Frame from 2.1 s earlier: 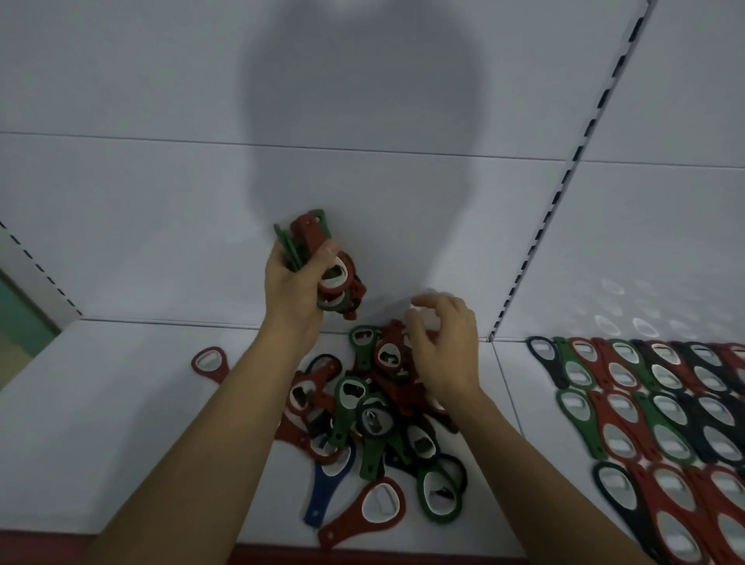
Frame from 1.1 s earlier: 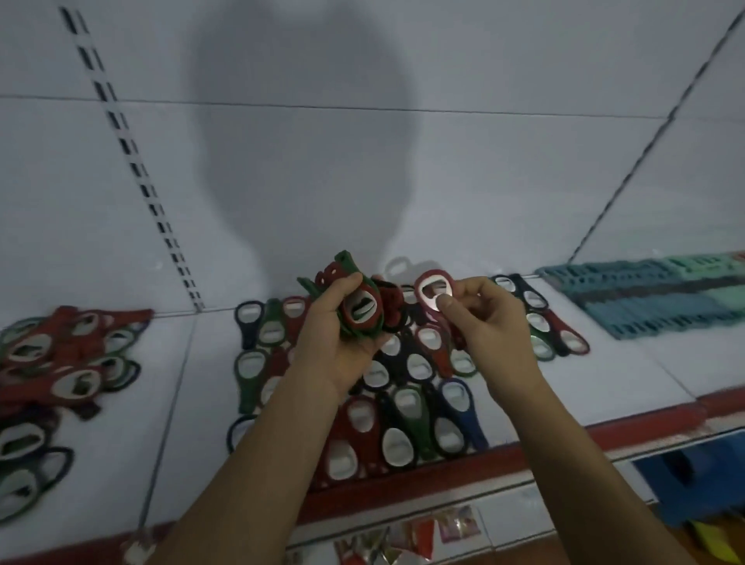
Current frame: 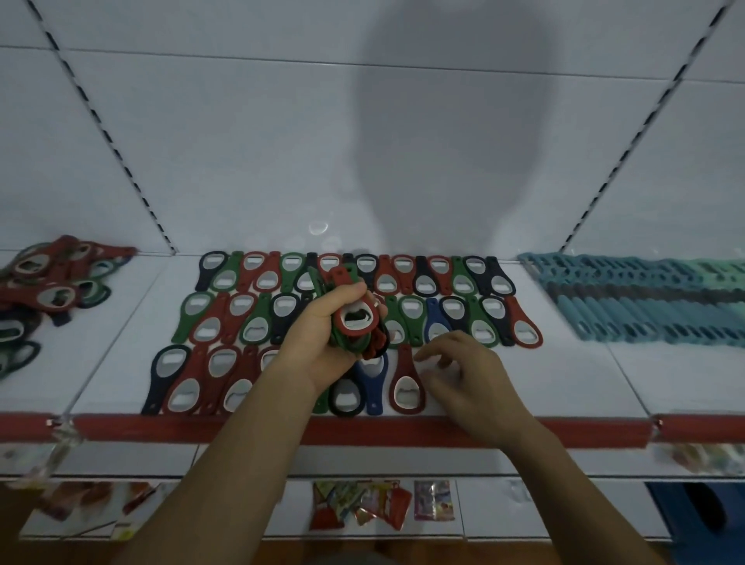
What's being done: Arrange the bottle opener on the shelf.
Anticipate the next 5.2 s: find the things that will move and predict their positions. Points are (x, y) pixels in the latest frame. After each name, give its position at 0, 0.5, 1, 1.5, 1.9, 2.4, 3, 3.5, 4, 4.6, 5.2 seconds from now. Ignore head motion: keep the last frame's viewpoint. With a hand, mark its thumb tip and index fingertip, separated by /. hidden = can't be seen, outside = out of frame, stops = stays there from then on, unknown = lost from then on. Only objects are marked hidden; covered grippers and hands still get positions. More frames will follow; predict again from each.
bunch of bottle openers: (353, 315) (361, 315) (379, 325) (366, 309) (380, 366) (375, 394) (414, 312) (391, 316) (395, 320) (390, 303) (419, 323)
red bottle opener: hidden hidden (396, 308) (442, 334) (456, 363) (420, 375) (425, 385) stops
green bottle opener: hidden hidden hidden hidden hidden hidden hidden (409, 257) (420, 251) (478, 366) (458, 388)
left hand: (371, 289)/(377, 289) (380, 292)/(383, 292) (402, 298)/(405, 298) (381, 323)/(389, 293) (363, 393)/(381, 367) (354, 413)/(396, 375) (421, 338)/(421, 305) (413, 319)/(413, 286) (423, 326)/(430, 300) (409, 296)/(416, 283) (411, 353)/(407, 352)
right hand: (421, 374)/(413, 368) (402, 385)/(396, 373) (411, 314)/(410, 304) (462, 322)/(453, 328) (450, 327)/(443, 333) (429, 380)/(424, 369) (416, 303)/(421, 292) (431, 257)/(440, 258) (440, 260)/(445, 256) (470, 350)/(472, 322) (453, 383)/(449, 370)

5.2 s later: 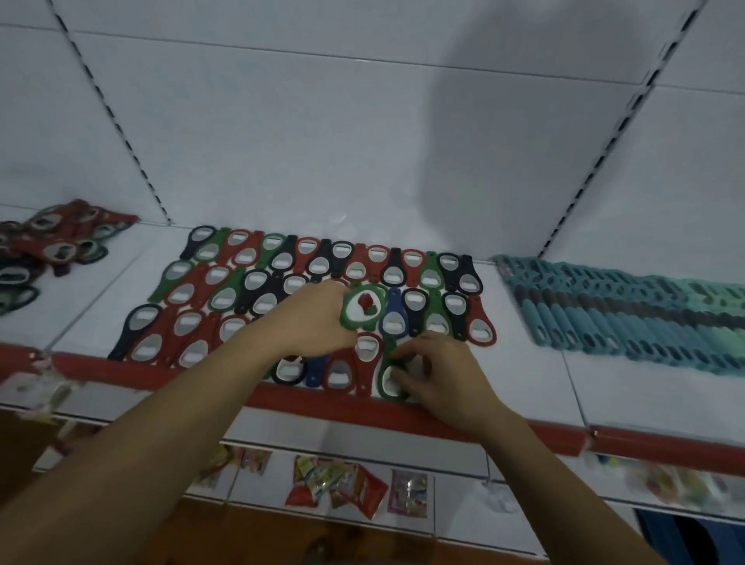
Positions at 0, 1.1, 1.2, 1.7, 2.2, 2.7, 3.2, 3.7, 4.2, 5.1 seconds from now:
bunch of bottle openers: (362, 306) (383, 325) (377, 317) (378, 337) (382, 351) (396, 307) (396, 317) (382, 310) (411, 344) (435, 318)
green bottle opener: hidden (393, 329) (399, 321) (418, 367) (413, 366) (414, 376) stops
green bottle opener: hidden hidden hidden hidden hidden hidden (420, 287) (447, 326) (441, 376) (439, 383)
left hand: (352, 334)/(343, 331) (386, 350)/(388, 324) (380, 343)/(385, 312) (382, 344)/(394, 326) (381, 356)/(392, 341) (413, 331)/(413, 317) (409, 268)/(423, 281) (397, 287)/(398, 272) (423, 354)/(412, 336) (455, 345)/(449, 343)
right hand: (391, 368)/(390, 356) (411, 319)/(407, 320) (435, 309)/(429, 311) (422, 341)/(418, 324) (417, 359)/(421, 350) (411, 302)/(409, 293) (402, 299)/(414, 284) (451, 323)/(446, 338) (443, 376)/(456, 367) (443, 318)/(443, 306)

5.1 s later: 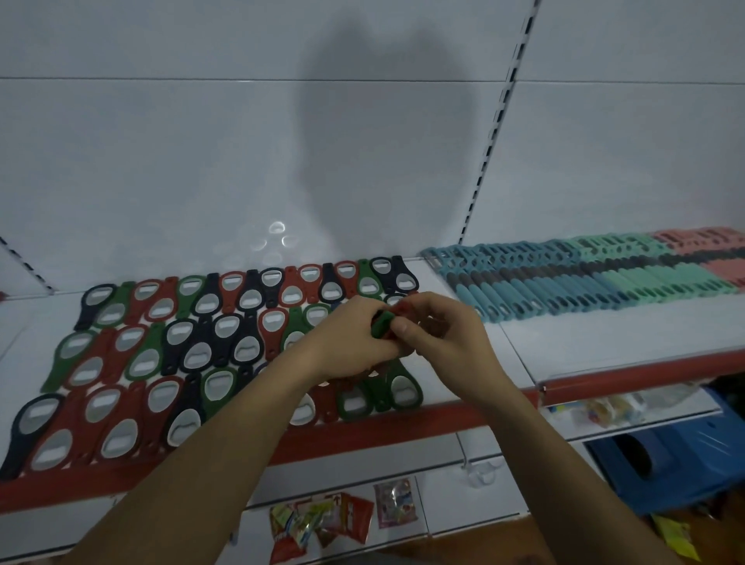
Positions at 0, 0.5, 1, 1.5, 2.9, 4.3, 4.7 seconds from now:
bunch of bottle openers: (385, 323) (379, 345) (373, 306) (396, 345) (396, 325) (415, 354) (416, 354)
red bottle opener: hidden (400, 312) (444, 357) (431, 365) stops
red bottle opener: hidden hidden hidden hidden (459, 332) (445, 374) (445, 374)
left hand: (410, 344)/(404, 344) (394, 278)/(404, 297) (383, 317)/(394, 320) (405, 381)/(379, 364) (413, 326)/(414, 337) (434, 380)/(419, 352) (433, 382)/(419, 353)
right hand: (393, 321)/(390, 309) (416, 276)/(415, 286) (436, 377)/(437, 365) (448, 373)/(426, 362) (474, 301)/(469, 304) (452, 373)/(440, 345) (454, 372)/(443, 349)

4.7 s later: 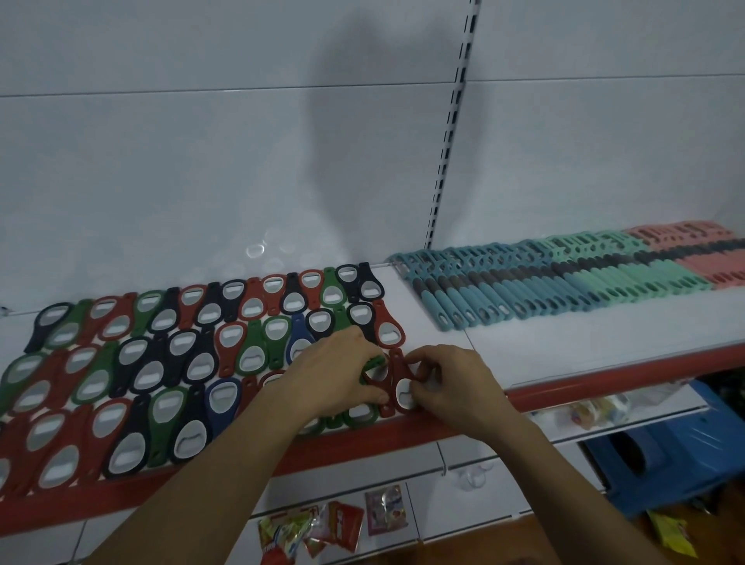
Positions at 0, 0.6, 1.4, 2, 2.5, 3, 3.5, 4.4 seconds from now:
bunch of bottle openers: (374, 366) (240, 319) outside outside outside outside outside outside
green bottle opener: hidden hidden (37, 341) (34, 336) outside (16, 335) stops
left hand: (390, 395)/(378, 364) (265, 334)/(267, 293) outside outside outside outside outside outside
right hand: (412, 384)/(402, 359) (239, 311)/(233, 313) (4, 320)/outside outside outside (20, 337)/(22, 331) (21, 359)/(41, 329) outside

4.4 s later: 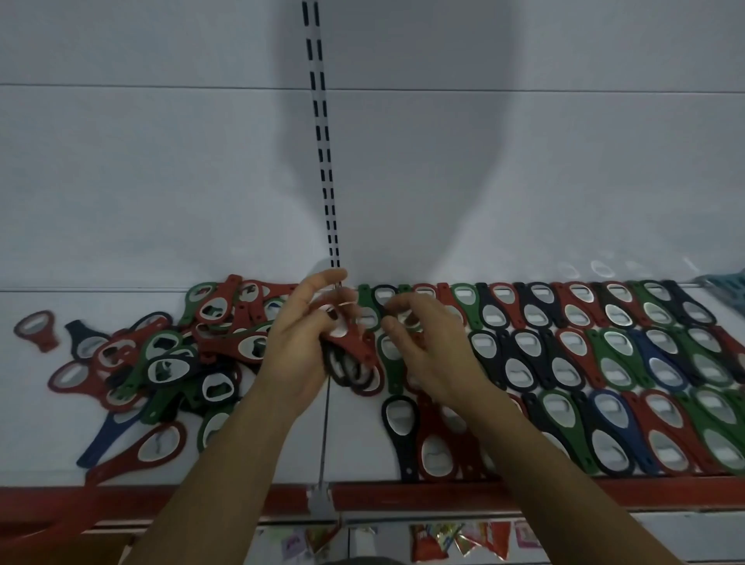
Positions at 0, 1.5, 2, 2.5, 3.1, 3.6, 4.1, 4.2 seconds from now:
red bottle opener: (347, 335) (365, 368) (365, 368) (368, 370) stops
left hand: (340, 324)/(351, 280) (370, 469)/(378, 419) (382, 471)/(385, 418) (368, 393)/(365, 359) (373, 365)/(370, 340) (379, 366)/(372, 338) (367, 326)/(360, 311) (367, 320)/(355, 306)
right hand: (384, 319)/(383, 308) (388, 373)/(390, 343) (388, 377)/(391, 346) (401, 356)/(401, 329) (402, 351)/(399, 322) (402, 352)/(403, 321) (403, 342)/(403, 315) (400, 337)/(401, 311)

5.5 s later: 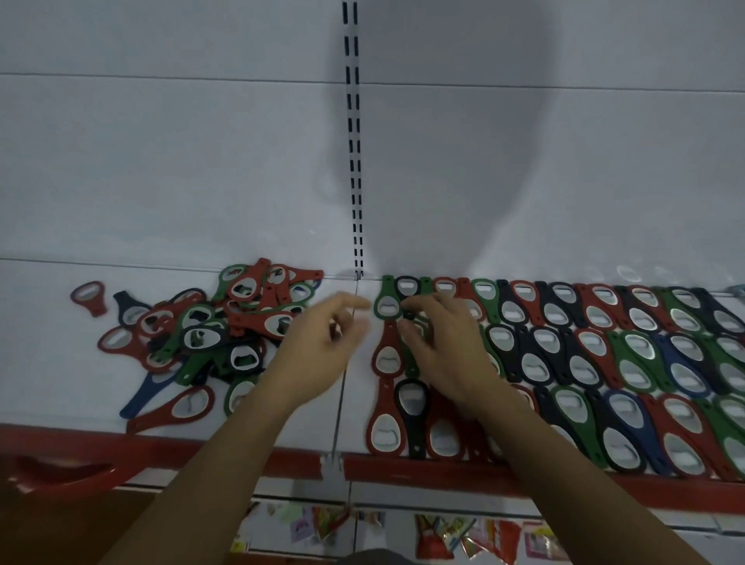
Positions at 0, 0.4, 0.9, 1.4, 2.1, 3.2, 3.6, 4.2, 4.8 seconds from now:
black bottle opener: hidden (342, 315) (355, 296) (355, 283) (364, 289) stops
black bottle opener: hidden hidden hidden hidden hidden (353, 335) (361, 345) (365, 338) (366, 363)
left hand: (367, 318)/(371, 303) (310, 279)/(323, 247) (343, 295)/(342, 281) (350, 281)/(345, 276) (355, 275)/(363, 270) (352, 332)/(344, 333) (358, 348)/(361, 334) (361, 366)/(371, 330) (268, 331)/(284, 300)
right hand: (402, 319)/(402, 306) (353, 315)/(352, 318) (367, 275)/(349, 283) (401, 274)/(394, 267) (398, 287)/(399, 270) (409, 309)/(409, 291) (402, 311)/(402, 291) (404, 313)/(402, 291) (334, 302)/(334, 294)

